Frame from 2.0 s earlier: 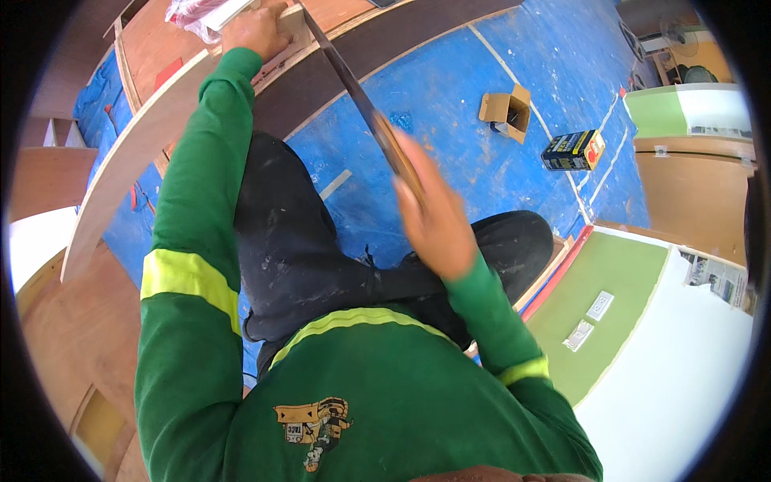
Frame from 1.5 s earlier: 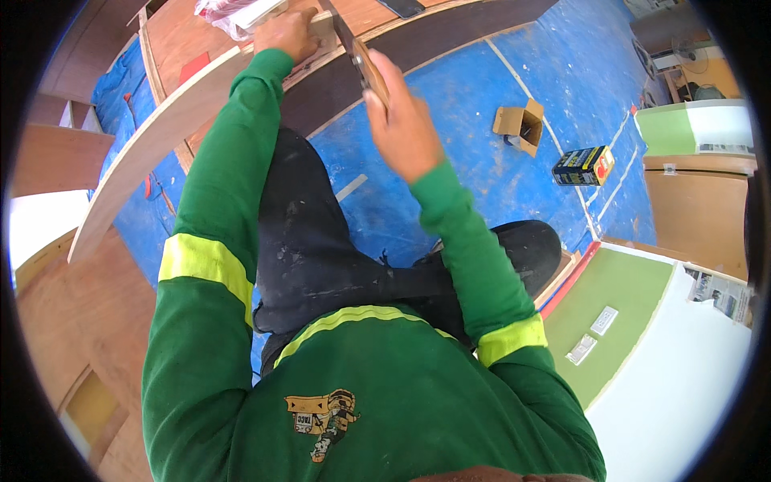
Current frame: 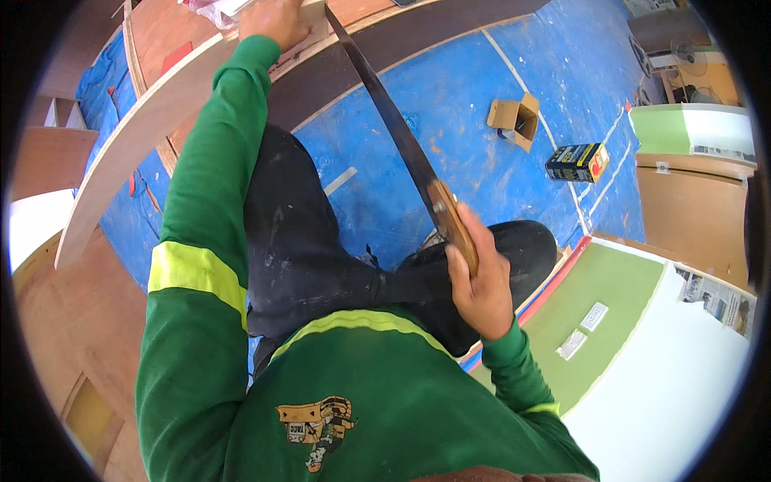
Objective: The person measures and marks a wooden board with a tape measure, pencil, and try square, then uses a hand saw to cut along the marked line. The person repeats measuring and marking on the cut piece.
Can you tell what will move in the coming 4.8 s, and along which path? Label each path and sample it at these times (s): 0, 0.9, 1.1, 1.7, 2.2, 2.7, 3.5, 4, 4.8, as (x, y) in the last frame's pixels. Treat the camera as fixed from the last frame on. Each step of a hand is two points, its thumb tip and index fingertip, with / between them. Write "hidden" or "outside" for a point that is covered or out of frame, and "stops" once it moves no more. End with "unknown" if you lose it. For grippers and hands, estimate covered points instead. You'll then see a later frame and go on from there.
hand saw with wooden handle: (407, 145) (350, 34) (390, 118) (392, 121) (364, 69) (346, 32) (392, 124) (357, 58) (401, 138)
right hand: (444, 233)/(453, 183) (364, 74)/(372, 34) (422, 195)/(430, 144) (425, 198)/(435, 148) (386, 128)/(395, 81) (363, 79)/(369, 38) (424, 198)/(433, 149) (381, 118)/(387, 72) (435, 223)/(445, 173)

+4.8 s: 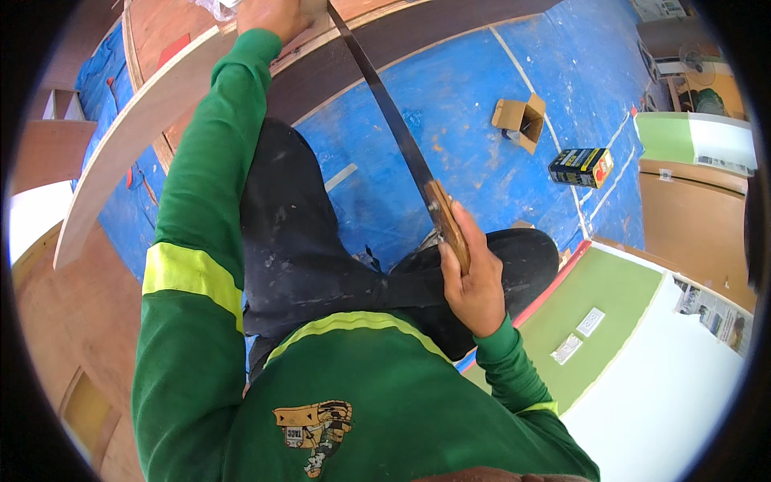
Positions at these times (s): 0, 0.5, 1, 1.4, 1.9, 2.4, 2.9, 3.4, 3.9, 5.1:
hand saw with wooden handle: (404, 139) (388, 115) (353, 46) (350, 42) (335, 16) (350, 19) (397, 157) (398, 150) (375, 89) (369, 69)
long light wooden board: (135, 124) (135, 123) (136, 118) (145, 111) (156, 90) (153, 91) (144, 105) (141, 109) (137, 113) (147, 103)
left hand: (302, 17)/outside (301, 16)/outside (298, 16)/outside (297, 20)/outside (285, 21)/outside (306, 25)/(297, 2) (311, 26)/(301, 3) (308, 25)/(298, 1) (308, 24)/(298, 5) (311, 24)/outside
right hand: (436, 227)/(449, 177) (416, 194)/(427, 142) (370, 101)/(379, 57) (370, 111)/(377, 67) (325, 65)/(340, 41) (347, 83)/(363, 60) (416, 261)/(439, 213) (416, 242)/(433, 203) (388, 161)/(404, 128) (378, 156)/(395, 126)

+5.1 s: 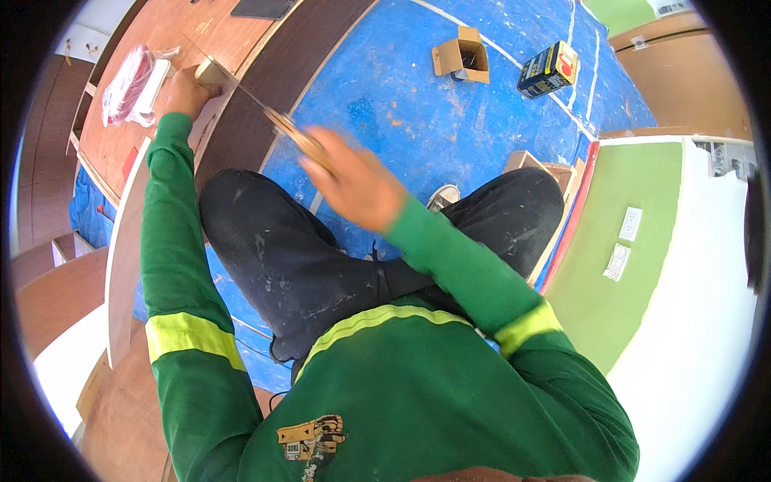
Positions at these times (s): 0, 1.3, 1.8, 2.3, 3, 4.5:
hand saw with wooden handle: (259, 104) (309, 152) (253, 101) (243, 82) (255, 101) (308, 157)
right hand: (306, 168)/(310, 134) (358, 227)/(356, 184) (297, 163)/(299, 131) (270, 131)/(279, 108) (296, 158)/(302, 131) (356, 225)/(358, 184)

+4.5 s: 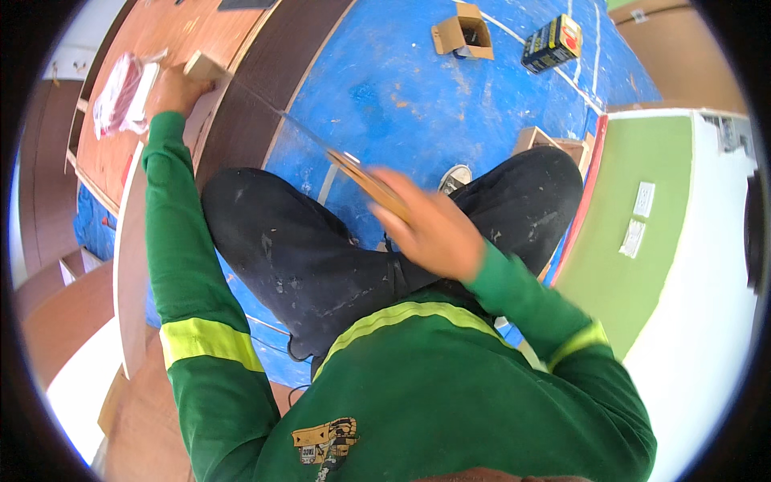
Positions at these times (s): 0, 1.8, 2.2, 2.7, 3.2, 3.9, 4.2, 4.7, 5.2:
hand saw with wooden handle: (313, 137) (297, 123) (326, 139) (269, 91) (244, 67) (276, 100) (292, 101) (329, 134) (340, 138)
right hand: (368, 208)/(368, 164) (351, 186)/(350, 150) (396, 216)/(393, 171) (315, 144)/(317, 118) (278, 107)/(284, 87) (319, 143)/(319, 115) (343, 160)/(342, 127) (398, 211)/(393, 168) (402, 209)/(399, 169)

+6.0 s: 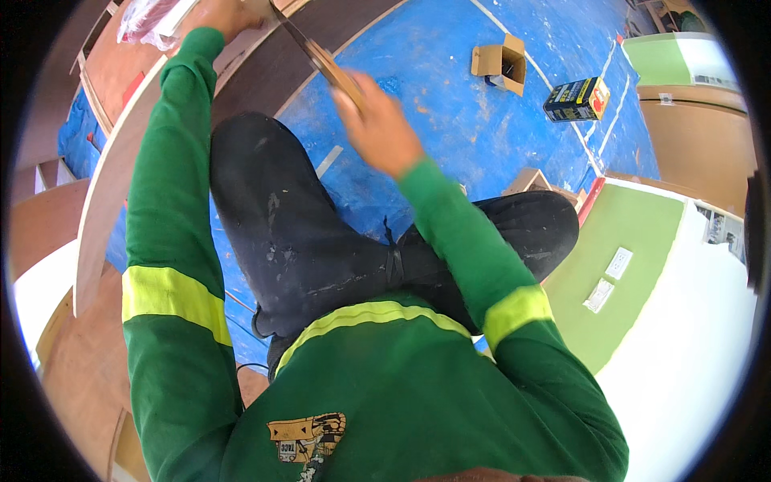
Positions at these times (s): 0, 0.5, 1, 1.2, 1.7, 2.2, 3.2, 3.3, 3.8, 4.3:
hand saw with wooden handle: (307, 48) (349, 102) (300, 21) (351, 18) (228, 40) (195, 80) (278, 132) (378, 220) (272, 111) (242, 72)
long light wooden board: (116, 159) (113, 162) (115, 160) (128, 152) (183, 109) (175, 158) (144, 201) (143, 211) (144, 207) (146, 194)
left hand: (256, 23)/(241, 4) (252, 23)/(235, 4) (277, 29)/(256, 6) (307, 6)/outside (217, 17)/outside (211, 29)/outside (264, 42)/(188, 3) (252, 47)/(179, 11) (253, 44)/outside (255, 38)/outside
right hand: (335, 100)/(341, 78) (387, 169)/(389, 136) (332, 118)/(348, 85) (367, 107)/(391, 70) (314, 161)/(340, 86) (321, 225)/(351, 135) (365, 260)/(381, 196) (437, 333)/(458, 303) (359, 232)/(372, 170) (334, 184)/(342, 121)

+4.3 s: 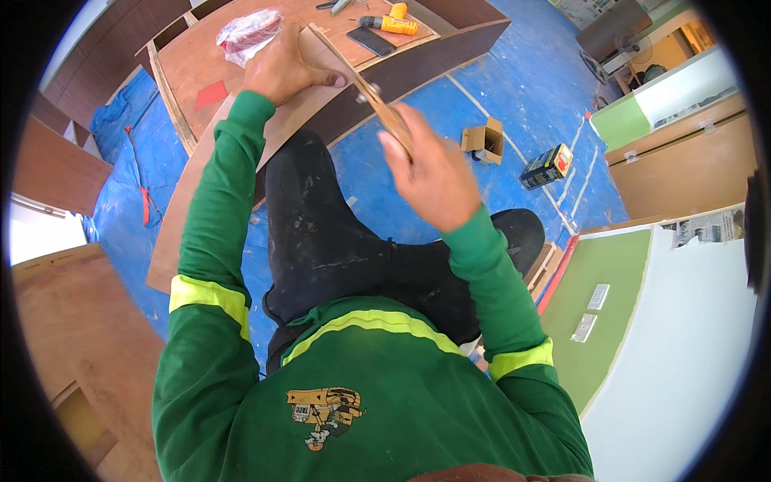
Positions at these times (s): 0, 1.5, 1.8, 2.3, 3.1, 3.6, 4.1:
hand saw with wooden handle: (355, 80) (351, 86) (422, 209) (404, 175) (420, 197) (414, 196) (423, 152)
long light wooden board: (217, 157) (269, 132) (273, 131) (268, 135) (271, 131) (264, 138) (269, 134)
left hand: (337, 79)/(300, 32) (331, 81)/(305, 40) (338, 87)/(306, 39) (333, 85)/(308, 38) (342, 92)/(310, 37) stops
right hand: (385, 148)/(394, 117) (377, 173)/(390, 132) (460, 340)/(482, 287) (435, 295)/(457, 244) (457, 320)/(480, 272) (454, 318)/(472, 270) (454, 233)/(464, 203)

